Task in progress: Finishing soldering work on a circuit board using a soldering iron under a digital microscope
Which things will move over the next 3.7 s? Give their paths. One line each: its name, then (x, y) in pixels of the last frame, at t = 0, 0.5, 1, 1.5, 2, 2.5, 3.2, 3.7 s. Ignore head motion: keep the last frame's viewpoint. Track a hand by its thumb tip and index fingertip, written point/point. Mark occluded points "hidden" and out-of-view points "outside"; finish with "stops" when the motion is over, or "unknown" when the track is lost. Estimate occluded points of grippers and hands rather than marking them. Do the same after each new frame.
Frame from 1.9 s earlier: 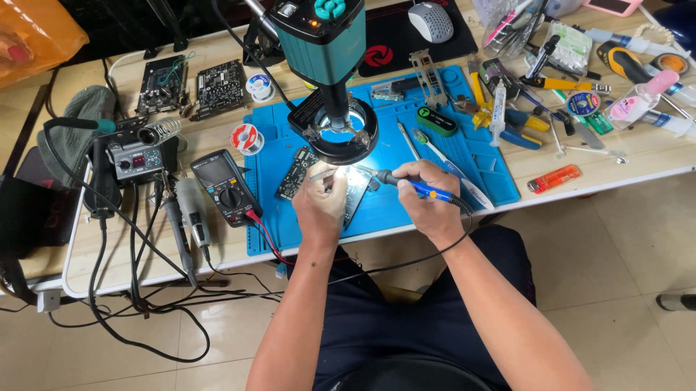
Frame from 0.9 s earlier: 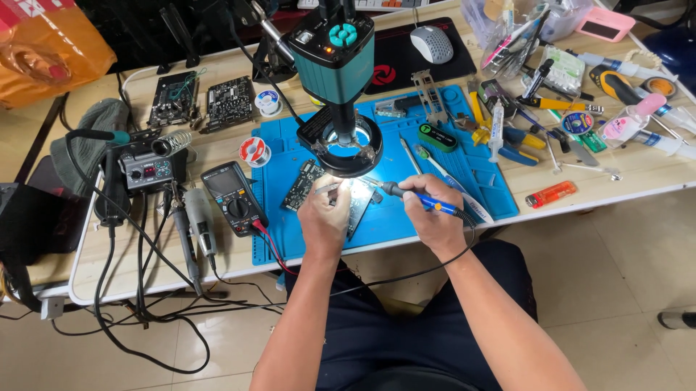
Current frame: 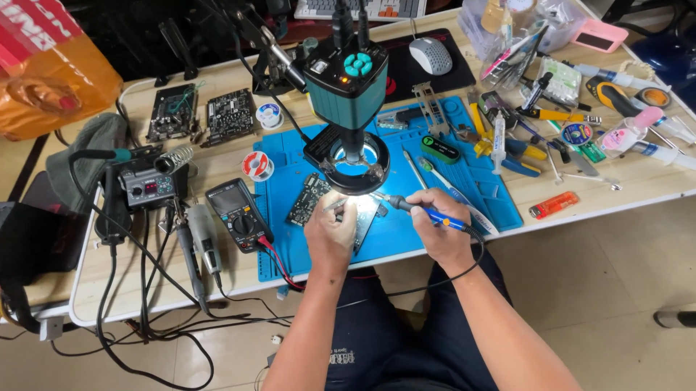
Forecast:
blue soldering iron: (427, 212) (423, 214) (423, 214) (426, 213) (428, 206) (426, 213) (491, 286) (463, 290)
metal tweezers: (336, 203) (337, 203) (334, 202) (333, 202) (327, 204) (311, 254) hidden hidden
left hand: (348, 202)/(345, 195) (350, 202)/(346, 196) (349, 202)/(345, 192) (348, 203)/(345, 192) (337, 197)/(334, 189) (310, 232)/(312, 223) (407, 224)/(414, 205) (400, 236)/(412, 206)
right hand: (415, 203)/(408, 202) (412, 206)/(405, 205) (412, 205)/(405, 203) (413, 204)/(407, 201) (418, 197)/(412, 191) (416, 211)/(412, 197) (474, 305)/(486, 287) (450, 299)/(456, 285)

